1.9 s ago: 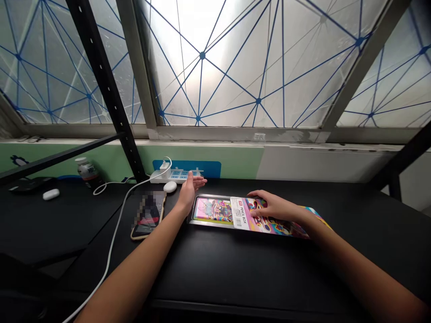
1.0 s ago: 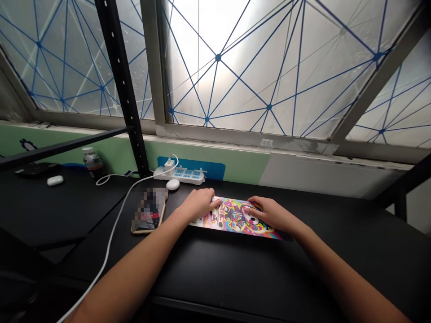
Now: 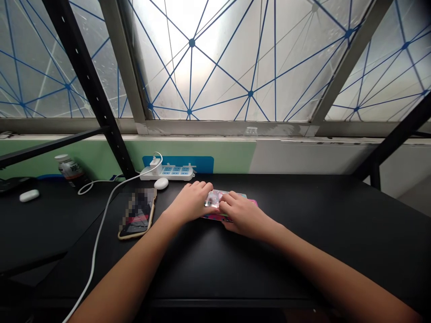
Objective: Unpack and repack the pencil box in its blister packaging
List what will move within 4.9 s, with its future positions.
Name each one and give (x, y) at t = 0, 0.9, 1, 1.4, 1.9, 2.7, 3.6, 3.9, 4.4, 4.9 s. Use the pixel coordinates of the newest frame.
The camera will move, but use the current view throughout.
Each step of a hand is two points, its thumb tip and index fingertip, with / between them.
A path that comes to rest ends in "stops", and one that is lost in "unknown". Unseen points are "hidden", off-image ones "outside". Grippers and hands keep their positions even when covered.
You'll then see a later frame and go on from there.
colorful cartoon backing card: (218, 215) (219, 209) (220, 208) (220, 185) (226, 193) (221, 196) (228, 197) (231, 195) (248, 193) (291, 199)
clear plastic blister tray: (217, 201) (218, 196) (219, 195) (219, 195) (224, 203) hidden hidden hidden (203, 195) (206, 192)
green cartoon pencil box: (217, 200) (218, 196) (219, 195) (220, 195) (224, 202) hidden hidden hidden hidden (206, 191)
left hand: (218, 210)/(212, 195) (217, 209)/(220, 182) (221, 209)/(222, 180) (215, 203)/(210, 177) (218, 205)/(218, 195) (220, 213)/(211, 185) (218, 214)/(210, 184) (219, 213)/(210, 183) (217, 206)/(208, 180) (207, 194)/(202, 182)
right hand: (227, 218)/(223, 214) (230, 210)/(227, 183) (229, 208)/(227, 182) (228, 209)/(227, 183) (227, 204)/(224, 198) (215, 227)/(210, 199) (242, 223)/(235, 201) (226, 221)/(225, 196) (220, 210)/(212, 192) (266, 194)/(248, 186)

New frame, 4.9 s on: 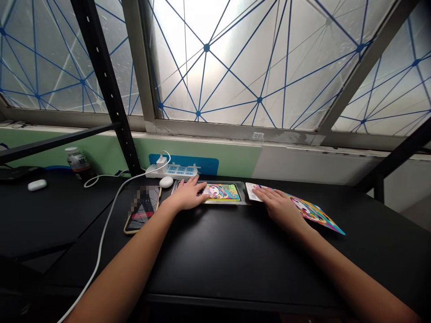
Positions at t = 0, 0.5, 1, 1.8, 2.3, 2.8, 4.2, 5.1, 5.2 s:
colorful cartoon backing card: (294, 205) (232, 239) (217, 218) (218, 216) (217, 209) stops
green cartoon pencil box: (211, 192) (213, 191) (213, 191) (213, 191) (213, 190) (213, 190) (221, 223) stops
left hand: (211, 195)/(207, 183) (212, 194)/(209, 185) (211, 192)/(211, 185) (208, 191)/(209, 185) (208, 190)/(209, 184) (208, 191)/(206, 182) (194, 242)/(192, 204) (194, 226)/(190, 211) (194, 227)/(192, 212)
right hand: (269, 200)/(252, 190) (201, 254)/(191, 239) (190, 229)/(186, 219) (186, 224)/(192, 217) (215, 189)/(215, 188) (219, 194)/(220, 185) (248, 240)/(245, 215) (260, 232)/(251, 212) (255, 228)/(252, 210)

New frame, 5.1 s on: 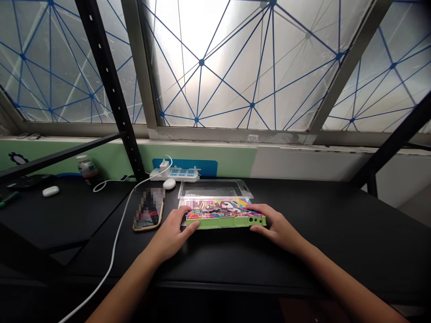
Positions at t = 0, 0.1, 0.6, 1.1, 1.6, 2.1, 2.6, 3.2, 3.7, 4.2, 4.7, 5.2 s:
colorful cartoon backing card: (219, 204) (219, 204) (219, 204) (219, 204) (219, 204) (219, 204) (219, 204) (219, 204) (219, 204) (216, 196) (223, 201) (226, 212)
clear plastic blister tray: (215, 189) (215, 189) (215, 189) (215, 189) (215, 189) (215, 189) (215, 189) (215, 189) (215, 189) (213, 185) (206, 184) (205, 184)
green cartoon pencil box: (223, 218) (224, 217) (223, 215) (220, 214) (215, 212) (222, 212) (224, 212) (210, 177) (212, 183) (206, 177) stops
left hand: (196, 221)/(192, 208) (197, 221)/(194, 210) (197, 221)/(192, 204) (197, 230)/(189, 197) (189, 212)/(195, 203) (193, 218)/(189, 199) (196, 222)/(186, 196) (201, 184)/(190, 170) (212, 193)/(209, 186) (220, 191)/(214, 183) (213, 188)/(208, 182) (213, 188)/(209, 182)
right hand: (255, 224)/(248, 207) (252, 221)/(250, 206) (245, 204)/(247, 203) (215, 203)/(218, 204) (224, 221)/(224, 217) (256, 233)/(250, 204) (251, 226)/(249, 202) (233, 189)/(233, 174) (230, 197)/(226, 190) (220, 241)/(208, 207) (224, 221)/(226, 224) (223, 210)/(229, 210)

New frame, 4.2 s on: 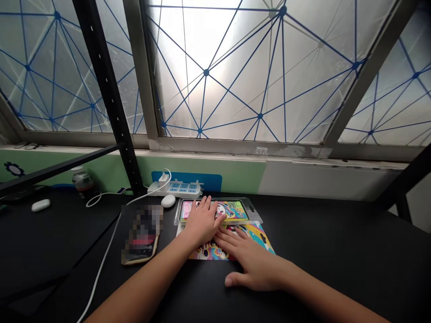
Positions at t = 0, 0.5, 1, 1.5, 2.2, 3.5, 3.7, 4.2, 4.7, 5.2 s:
colorful cartoon backing card: (224, 242) (233, 248) (236, 259) (268, 248) (284, 233) (289, 241) (289, 238) (255, 234) (225, 233) (238, 231)
clear plastic blister tray: (218, 212) (209, 209) (208, 209) (211, 214) (213, 223) (226, 232) (234, 233) (204, 231) hidden hidden
green cartoon pencil box: (215, 211) (215, 211) (215, 211) (212, 213) (215, 219) (229, 228) (232, 229) (196, 226) hidden hidden
left hand: (225, 216)/(218, 204) (216, 211)/(211, 202) (217, 211)/(212, 201) (218, 215)/(216, 212) (218, 230)/(215, 216) (214, 210)/(216, 212) (198, 199)/(206, 201) (185, 197)/(199, 196) (197, 205)/(199, 196) (197, 214)/(196, 196)
right hand: (227, 291)/(211, 238) (232, 261)/(234, 262) (229, 240)/(237, 240) (253, 223)/(268, 234) (251, 219)/(252, 221) (253, 221)/(258, 224) (260, 223)/(261, 222) (228, 223)/(229, 213) (214, 222)/(215, 210) (253, 217)/(251, 218)

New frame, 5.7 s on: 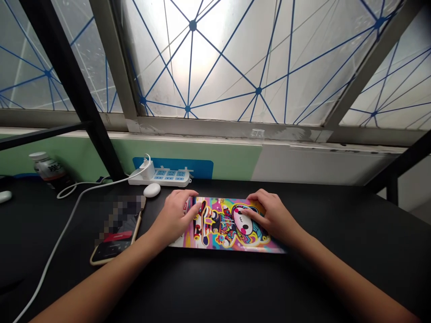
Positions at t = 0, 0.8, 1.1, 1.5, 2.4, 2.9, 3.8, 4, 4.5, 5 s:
colorful cartoon backing card: (226, 223) (216, 237) (215, 240) (218, 241) (222, 206) (218, 208) (215, 214) (217, 214) (218, 213) (228, 213)
left hand: (199, 203)/(198, 196) (214, 232)/(212, 212) (207, 236)/(208, 212) (203, 240)/(211, 210) (213, 236)/(219, 202) (202, 222)/(206, 210) (212, 235)/(203, 200) (210, 234)/(201, 199) stops
right hand: (242, 208)/(246, 203) (236, 239)/(221, 228) (236, 248)/(221, 225) (241, 239)/(235, 202) (239, 215)/(243, 202) (241, 221)/(238, 206) (223, 248)/(213, 216) (223, 248)/(213, 216) (222, 252)/(215, 217) (243, 246)/(231, 220)

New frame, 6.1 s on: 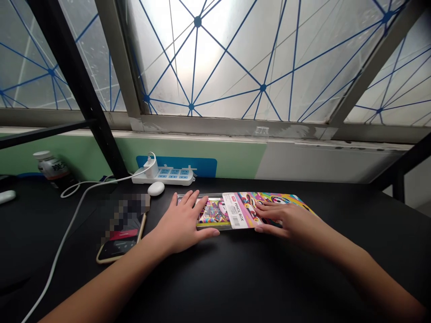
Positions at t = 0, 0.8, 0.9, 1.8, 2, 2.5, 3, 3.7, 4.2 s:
colorful cartoon backing card: (269, 211) (286, 212) (289, 209) (223, 247) (222, 244) stops
clear plastic blister tray: (219, 212) (213, 211) (211, 208) (207, 204) (210, 202) (210, 201) (211, 201) (217, 210) (217, 210)
green cartoon pencil box: (215, 212) (211, 210) (209, 207) (210, 202) (210, 202) (209, 202) (211, 202) (210, 200) (225, 239)
left hand: (219, 231)/(208, 197) (209, 220)/(204, 199) (206, 212)/(199, 199) (209, 213)/(201, 193) (209, 213)/(201, 193) (208, 213)/(201, 193) (210, 214)/(203, 193) (197, 200)/(192, 180) (193, 250)/(203, 236)
right hand: (255, 229)/(249, 214) (263, 221)/(242, 207) (266, 217)/(243, 204) (178, 298)/(171, 256) (182, 277)/(173, 249) (212, 213)/(212, 214) (227, 212)/(226, 194) (230, 208)/(232, 192) (275, 244)/(266, 237)

